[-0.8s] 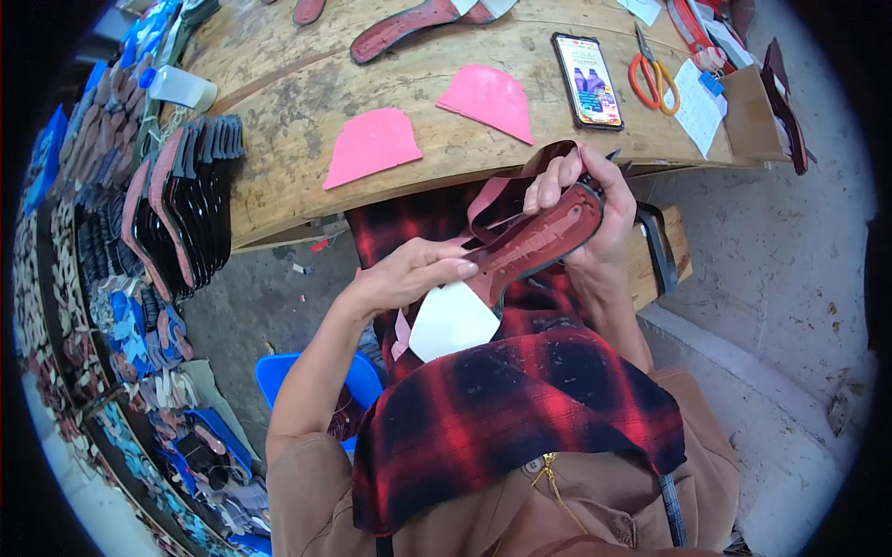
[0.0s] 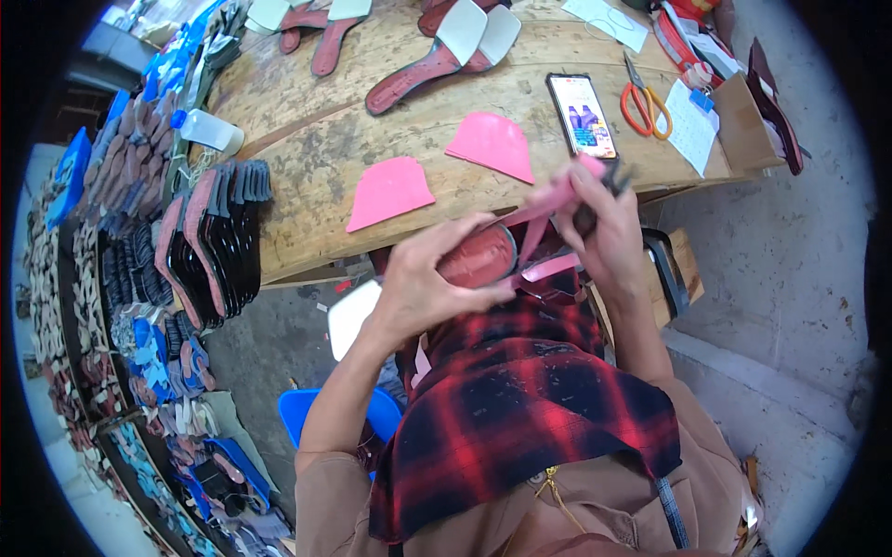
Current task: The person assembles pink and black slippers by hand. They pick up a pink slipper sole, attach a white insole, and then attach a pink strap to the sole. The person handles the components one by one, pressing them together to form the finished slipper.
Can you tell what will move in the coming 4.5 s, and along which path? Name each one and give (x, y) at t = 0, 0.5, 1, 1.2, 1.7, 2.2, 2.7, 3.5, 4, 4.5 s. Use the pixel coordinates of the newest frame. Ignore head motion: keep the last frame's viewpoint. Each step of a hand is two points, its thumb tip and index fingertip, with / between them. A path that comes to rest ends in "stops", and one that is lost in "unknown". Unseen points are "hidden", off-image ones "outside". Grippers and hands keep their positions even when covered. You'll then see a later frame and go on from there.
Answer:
reddish-brown slipper sole with white toe pad: (457, 270) (458, 200) (492, 259) (490, 255) (448, 210) (464, 263) (386, 269) (454, 240) (436, 287) (451, 260)
long pink edging strip: (546, 212) (537, 155) (542, 215) (527, 220) (456, 303) (494, 285) (422, 297) (454, 185) (445, 229) (543, 248)
small black thread snips: (599, 199) (553, 180) (563, 235) (542, 242) (480, 262) (522, 238) (446, 229) hidden hidden hidden
left hand: (502, 298)/(485, 215) (498, 157)/(460, 106) (459, 147)/(455, 140) (452, 155)/(458, 149) (442, 284)/(407, 222) (434, 325)/(442, 259) (423, 348)/(382, 249) (468, 312)/(445, 196) (433, 367)/(430, 254) (463, 300)/(432, 249)
right hand: (578, 171)/(557, 181) (512, 154)/(501, 142) (522, 222)/(499, 210) (527, 238)/(495, 223) (486, 224)/(433, 202) (484, 241)/(468, 237) (406, 225)/(404, 232) (496, 163)/(486, 182) (456, 238)/(440, 241) (444, 265)/(436, 227)

